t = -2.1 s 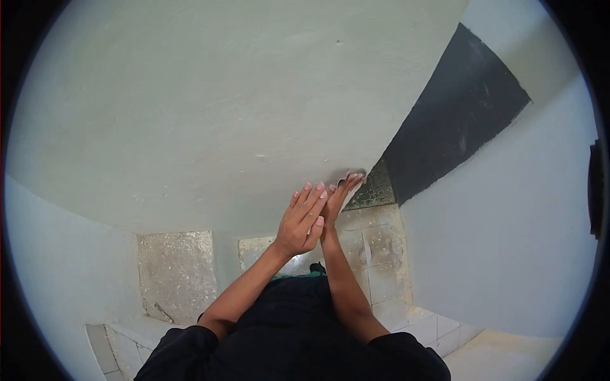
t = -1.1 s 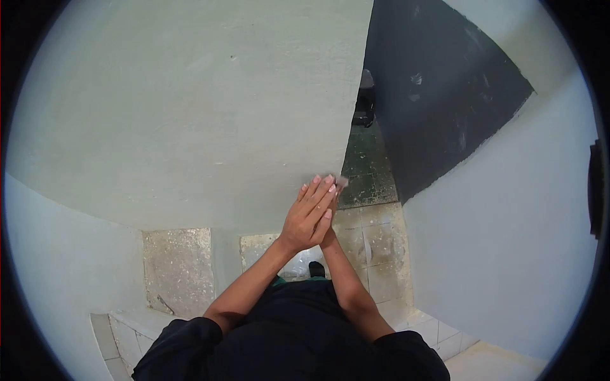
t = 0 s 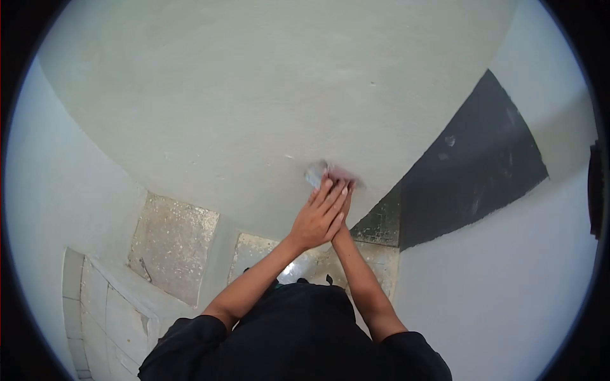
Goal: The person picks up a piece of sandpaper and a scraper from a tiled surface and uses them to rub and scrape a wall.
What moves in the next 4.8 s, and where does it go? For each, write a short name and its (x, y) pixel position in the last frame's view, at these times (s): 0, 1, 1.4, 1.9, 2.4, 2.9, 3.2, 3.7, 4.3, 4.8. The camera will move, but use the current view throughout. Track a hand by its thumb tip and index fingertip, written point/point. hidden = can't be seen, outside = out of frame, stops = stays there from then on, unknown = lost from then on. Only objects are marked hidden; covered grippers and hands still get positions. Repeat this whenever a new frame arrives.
worn folded sandpaper: (330, 176) (236, 167) (218, 157) (212, 147) (197, 145) (219, 138) (229, 143) (219, 157) (216, 159) (203, 139)
left hand: (339, 212)/(342, 188) (253, 194)/(241, 171) (231, 187)/(219, 163) (220, 180)/(212, 155) (206, 178)/(197, 153) (190, 172)/(187, 149) (199, 194)/(198, 175) (195, 190)/(194, 172) (197, 193)/(197, 175) (192, 190)/(190, 171)
right hand: (311, 190)/(322, 173) (234, 183)/(232, 163) (222, 175)/(220, 155) (210, 168)/(210, 149) (196, 165)/(196, 147) (205, 165)/(205, 147) (215, 163)/(214, 145) (211, 169)/(212, 154) (220, 170)/(218, 154) (198, 157)/(198, 140)

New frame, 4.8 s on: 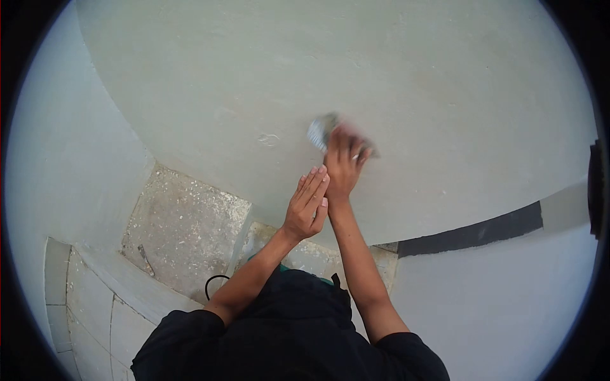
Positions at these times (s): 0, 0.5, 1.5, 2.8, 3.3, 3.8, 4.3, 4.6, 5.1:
worn folded sandpaper: (339, 136) (338, 160) (309, 173) (324, 203) (322, 203) (323, 205) (325, 208) (279, 229) (197, 262)
left hand: (321, 200)/(325, 176) (319, 203)/(324, 177) (326, 196)/(331, 175) (338, 160)/(335, 168) (338, 160)/(335, 167) (337, 162)/(335, 167) (335, 170)/(335, 169) (300, 203)/(303, 195) (188, 273)/(184, 271)
right hand: (322, 155)/(331, 135) (321, 171)/(337, 155) (304, 195)/(310, 179) (319, 210)/(322, 196) (317, 210)/(321, 196) (322, 208)/(324, 194) (322, 209)/(323, 196) (291, 216)/(288, 203) (207, 258)/(198, 247)

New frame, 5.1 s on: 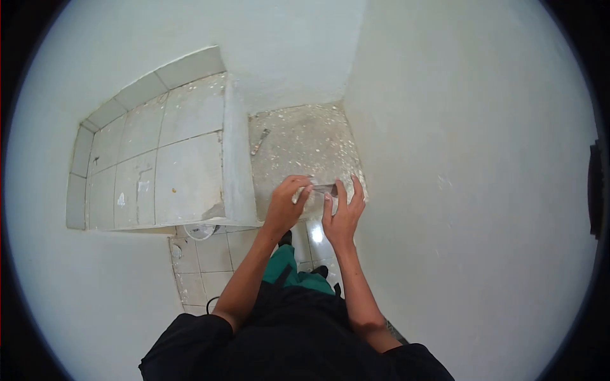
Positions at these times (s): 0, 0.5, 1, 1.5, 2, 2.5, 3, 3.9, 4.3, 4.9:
worn folded sandpaper: (324, 190) (255, 125) (259, 118) (254, 124) (340, 122) (427, 251) (427, 246) (405, 226) (413, 221) (435, 247)
metal scraper: (260, 142) (260, 142) (260, 141) (264, 141) (362, 187) (433, 253) (438, 250) (362, 190) (316, 145) (316, 145)
left hand: (309, 188)/(308, 183) (249, 136)/(249, 137) (255, 127)/(256, 129) (250, 133)/(250, 135) (318, 131)/(318, 134) (421, 236)/(420, 239) (417, 231)/(416, 234) (386, 210)/(386, 214) (408, 197)/(405, 200) (441, 228)/(442, 229)
right hand: (332, 196)/(336, 184) (257, 152)/(260, 152) (249, 142)/(250, 142) (250, 143)/(250, 142) (353, 193)/(348, 193) (427, 270)/(427, 266) (438, 266)/(435, 265) (363, 215)/(364, 209) (426, 226)/(413, 215) (426, 248)/(441, 239)

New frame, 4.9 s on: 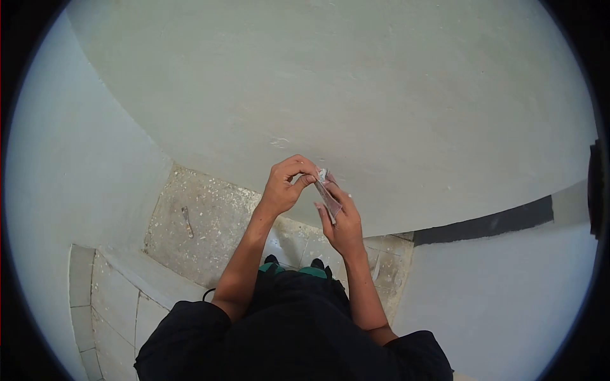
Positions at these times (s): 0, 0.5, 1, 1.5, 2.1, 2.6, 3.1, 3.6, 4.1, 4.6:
worn folded sandpaper: (327, 195) (353, 158) (339, 157) (343, 163) (427, 164) (399, 155) (403, 143) (329, 122) (284, 126) (262, 128)
left hand: (314, 177)/(316, 177) (307, 169)/(310, 158) (319, 182)/(321, 179) (334, 186)/(337, 185) (336, 190)/(338, 189) (344, 194)/(347, 192) (332, 185)/(335, 183) (302, 172)/(304, 168) (275, 163)/(278, 158) (252, 163)/(253, 161)
right hand: (322, 205)/(323, 186) (342, 175)/(345, 155) (331, 168)/(346, 151) (332, 178)/(339, 159) (383, 165)/(404, 152) (362, 159)/(383, 146) (369, 152)/(388, 136) (317, 141)/(324, 114) (290, 145)/(288, 119) (267, 150)/(258, 127)

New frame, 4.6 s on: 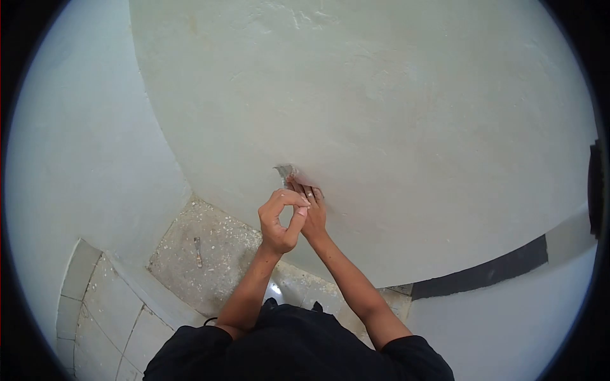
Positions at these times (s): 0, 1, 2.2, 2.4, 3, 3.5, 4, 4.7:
worn folded sandpaper: (296, 179) (276, 179) (331, 168) (294, 134) (275, 159) (299, 137) (251, 95) (252, 147)
left hand: (300, 208)/(302, 206) (269, 203)/(270, 201) (258, 205)/(260, 204) (261, 202)/(262, 200) (252, 199)/(254, 198) (217, 206)/(220, 204) (206, 217)/(207, 214) (213, 209)/(215, 206)
right hand: (298, 199)/(294, 178) (280, 196)/(274, 176) (317, 189)/(323, 168) (293, 164)/(292, 139) (281, 180)/(272, 157) (295, 162)/(295, 138) (255, 127)/(247, 98) (253, 164)/(247, 141)

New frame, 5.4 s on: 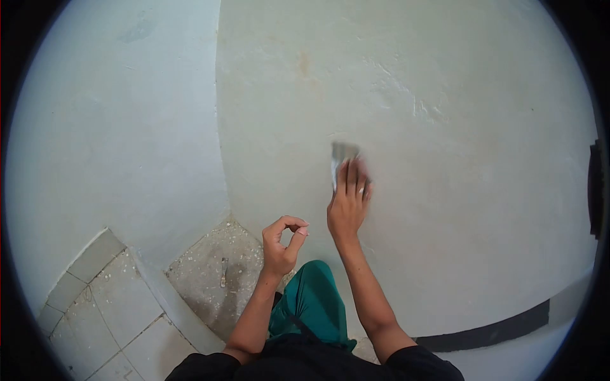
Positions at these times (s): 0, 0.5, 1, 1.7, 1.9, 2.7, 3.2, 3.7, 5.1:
worn folded sandpaper: (350, 166) (368, 168) (364, 212) (366, 195) (345, 174) (240, 221) (222, 191) (227, 145) (319, 123)
left hand: (302, 230)/(304, 227) (303, 234)/(307, 231) (318, 251)/(320, 247) (309, 254)/(311, 251) (301, 258)/(303, 254) (209, 273)/(208, 269) (180, 291)/(177, 291) (182, 294)/(178, 295) (242, 129)/(249, 130)
right hand: (338, 191)/(341, 165) (351, 194)/(355, 167) (357, 230)/(362, 209) (348, 217)/(360, 196) (329, 199)/(338, 176) (243, 252)/(238, 225) (224, 219)/(216, 195) (219, 175)/(216, 149) (282, 134)/(307, 120)

